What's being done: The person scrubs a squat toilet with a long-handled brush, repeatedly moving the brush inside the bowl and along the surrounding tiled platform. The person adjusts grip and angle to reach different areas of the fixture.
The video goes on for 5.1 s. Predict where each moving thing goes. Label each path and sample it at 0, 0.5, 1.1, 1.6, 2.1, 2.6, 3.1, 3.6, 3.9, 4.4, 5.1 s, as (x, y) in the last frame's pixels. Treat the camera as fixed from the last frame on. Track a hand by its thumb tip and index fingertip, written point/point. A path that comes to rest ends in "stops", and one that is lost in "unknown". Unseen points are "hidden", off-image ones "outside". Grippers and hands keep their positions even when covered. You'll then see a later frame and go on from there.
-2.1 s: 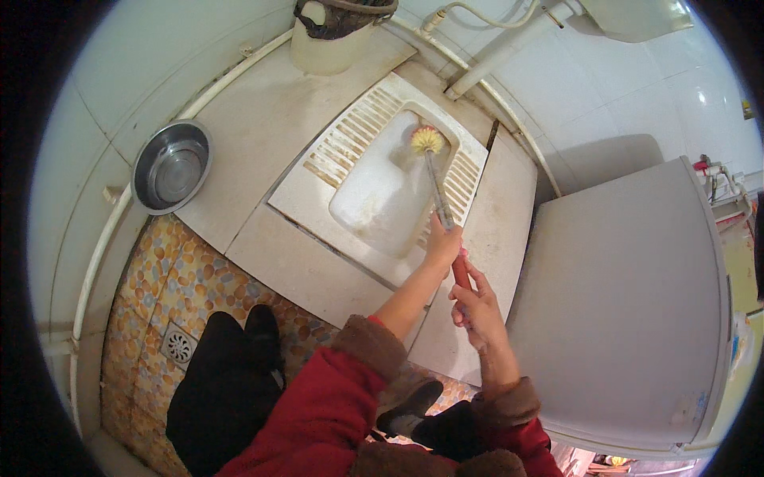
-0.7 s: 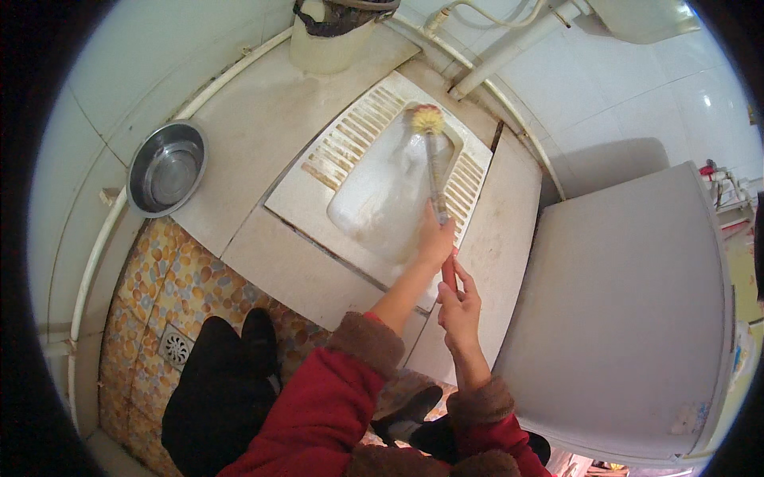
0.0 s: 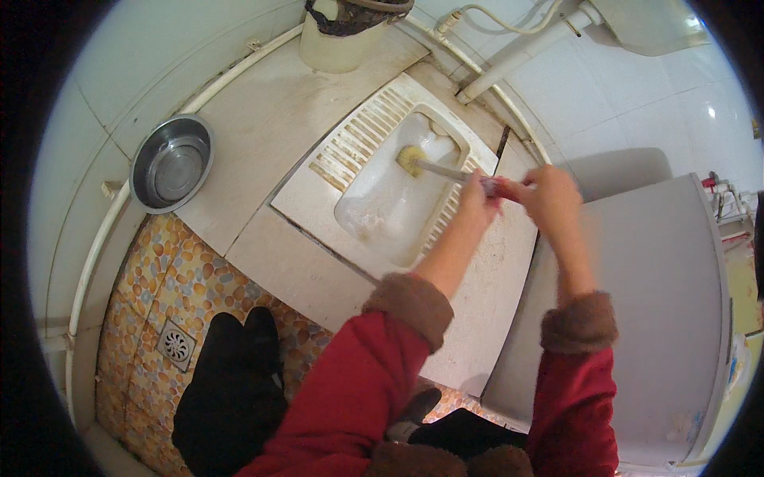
long-handled toilet brush with yellow bristles and red grip: (460, 176) (443, 190) (455, 227) (454, 223) (480, 187) (462, 178) (450, 192) (476, 258) (469, 240) (457, 181) (460, 216)
left hand: (473, 170)/(489, 178) (456, 185)/(471, 196) (482, 236)/(484, 247) (472, 232)/(475, 244) (470, 216)/(469, 219) (462, 231)/(448, 221) (447, 229)/(438, 222) (494, 254)/(481, 248) (496, 234)/(477, 236) (447, 215)/(441, 193) (449, 246)/(455, 215)
right hand: (506, 187)/(529, 193) (479, 207)/(493, 210) (507, 311)/(512, 282) (491, 300)/(494, 274) (546, 224)/(542, 207) (516, 203)/(510, 190) (492, 217)/(493, 211) (559, 336)/(549, 310) (530, 310)/(520, 291) (513, 210)/(511, 203) (506, 279)/(504, 255)

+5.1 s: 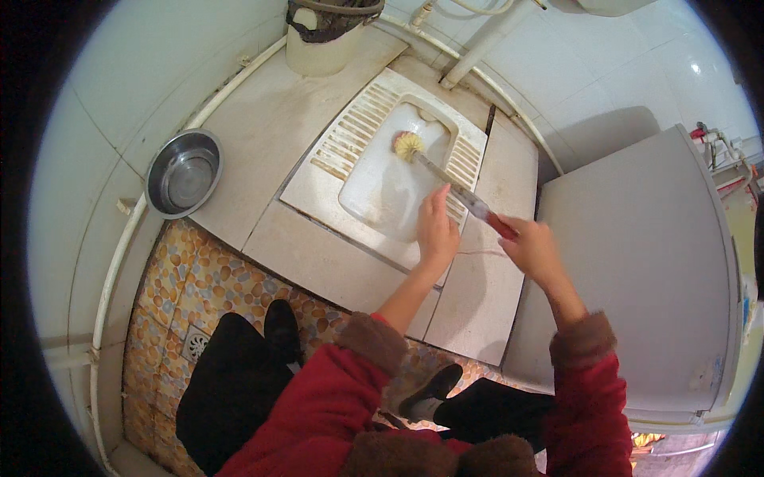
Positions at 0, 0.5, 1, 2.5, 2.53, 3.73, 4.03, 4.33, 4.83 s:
long-handled toilet brush with yellow bristles and red grip: (454, 188) (460, 241) (480, 261) (472, 314) (473, 316) (482, 364) (436, 345) (479, 376) (492, 368)
left hand: (448, 218)/(449, 188) (464, 235)/(459, 235) (478, 259)/(479, 256) (448, 299)/(450, 298) (447, 299)/(450, 297) (473, 352)/(472, 350) (422, 329)/(421, 328) (483, 376)/(479, 375) (497, 374)/(491, 375)
right hand: (505, 240)/(500, 219) (538, 308)/(535, 282) (570, 315)/(578, 292) (531, 387)/(537, 372) (531, 386)/(537, 370) (527, 437)/(545, 417) (486, 418)/(499, 400) (509, 455)/(526, 436) (518, 458)/(534, 437)

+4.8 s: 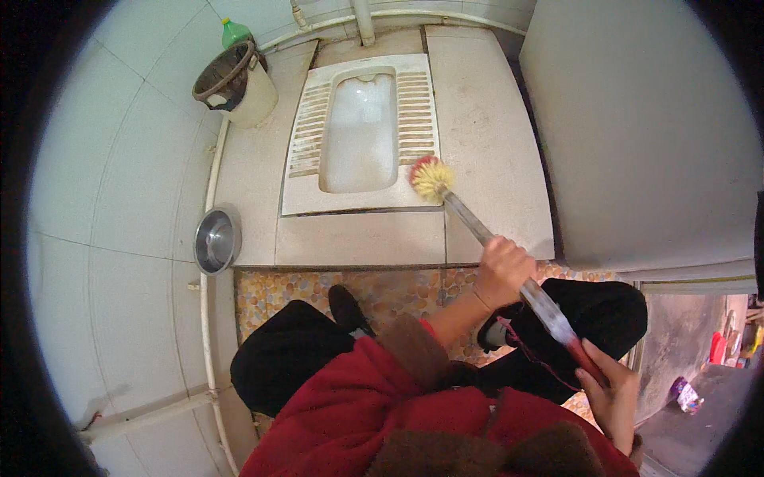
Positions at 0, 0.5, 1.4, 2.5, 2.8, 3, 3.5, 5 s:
long-handled toilet brush with yellow bristles and red grip: (510, 265) (522, 235) (503, 236) (506, 215) (472, 210) (491, 210) (481, 207) (464, 180)
left hand: (531, 270)/(523, 273) (544, 244)/(536, 243) (524, 239)/(516, 239) (527, 228)/(519, 227) (495, 219)/(490, 217) (514, 222)/(508, 220) (500, 215)/(495, 216) (482, 191)/(480, 190)
right hand: (576, 370)/(585, 337) (593, 341)/(600, 309) (575, 334)/(582, 303) (570, 322)/(578, 291) (538, 311)/(546, 280) (558, 314)/(567, 284) (542, 307)/(548, 275) (520, 274)/(522, 243)

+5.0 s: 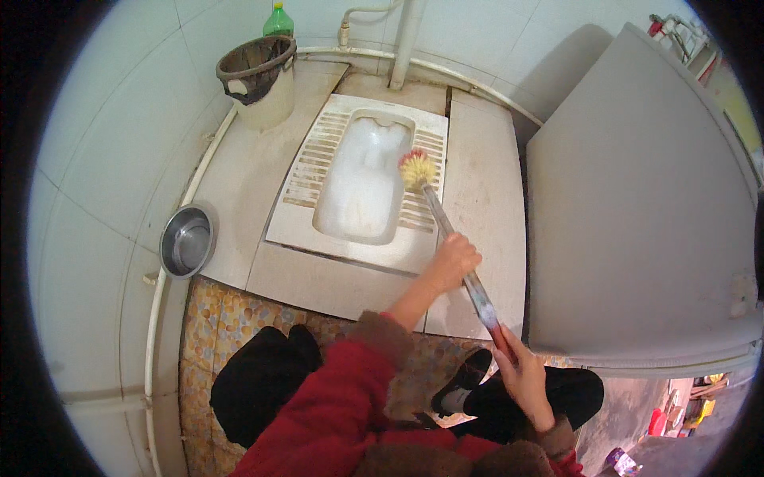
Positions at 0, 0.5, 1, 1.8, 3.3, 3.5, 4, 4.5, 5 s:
long-handled toilet brush with yellow bristles and red grip: (461, 258) (474, 251) (478, 193) (362, 161) (296, 232) (314, 244) (322, 253) (346, 272) (343, 282)
left hand: (471, 270)/(470, 268) (495, 275)/(485, 270) (486, 210)/(488, 205) (371, 167)/(370, 164) (308, 224)/(301, 221) (327, 240)/(321, 237) (334, 246)/(333, 247) (360, 268)/(357, 270) (361, 273)/(353, 277)
right hand: (497, 355)/(505, 327) (497, 349)/(506, 320) (495, 266)/(502, 236) (393, 234)/(385, 192) (332, 291)/(334, 265) (354, 308)/(354, 282) (359, 321)/(356, 296) (392, 339)/(387, 317) (390, 355)/(383, 335)

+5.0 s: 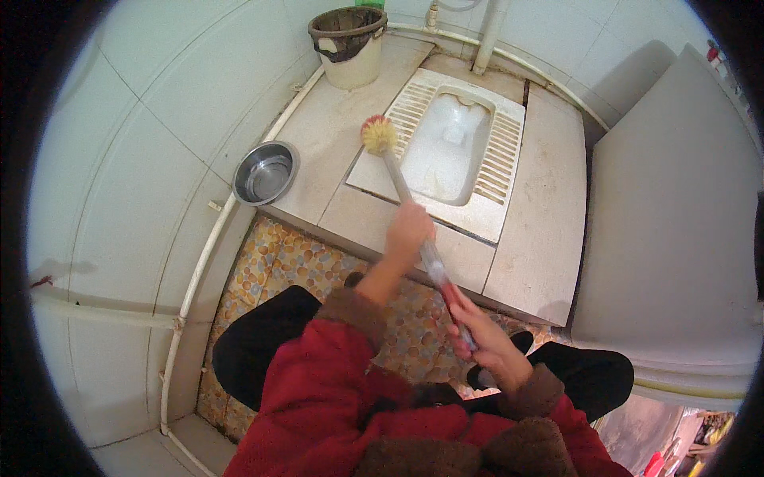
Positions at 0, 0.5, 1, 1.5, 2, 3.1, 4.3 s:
long-handled toilet brush with yellow bristles and red grip: (419, 229) (429, 239) (428, 218) (430, 198) (423, 202) (445, 289) (533, 282)
left hand: (435, 226)/(427, 227) (442, 245)/(438, 243) (440, 218)/(435, 216) (443, 197)/(436, 197) (435, 200)/(431, 199) (459, 289)/(454, 287) (544, 304)/(541, 297)
right hand: (452, 303)/(445, 286) (463, 317)/(456, 297) (467, 284)/(457, 266) (474, 261)/(459, 246) (464, 266)/(447, 250) (519, 353)/(494, 335) (566, 376)/(549, 359)

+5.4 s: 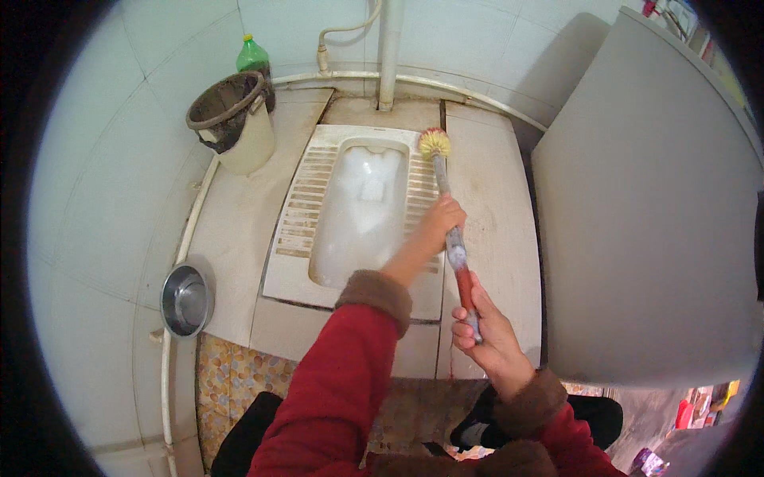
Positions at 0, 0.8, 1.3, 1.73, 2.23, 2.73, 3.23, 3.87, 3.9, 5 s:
long-handled toilet brush with yellow bristles and red grip: (451, 227) (411, 208) (424, 212) (399, 213) (407, 218) (397, 210) (387, 211) (418, 220) (421, 220) (409, 241)
left hand: (460, 228)/(457, 228) (417, 207)/(418, 202) (429, 210)/(429, 203) (413, 206)/(412, 207) (418, 212)/(418, 212) (407, 208)/(403, 207) (402, 208)/(399, 204) (426, 223)/(424, 219) (427, 222)/(424, 218) (422, 236)/(414, 232)
right hand: (476, 286)/(467, 274) (424, 259)/(421, 249) (440, 261)/(432, 251) (423, 263)/(418, 254) (435, 271)/(424, 262) (428, 263)/(414, 255) (422, 262)/(410, 254) (432, 272)/(420, 263) (433, 274)/(422, 265) (437, 292)/(430, 278)

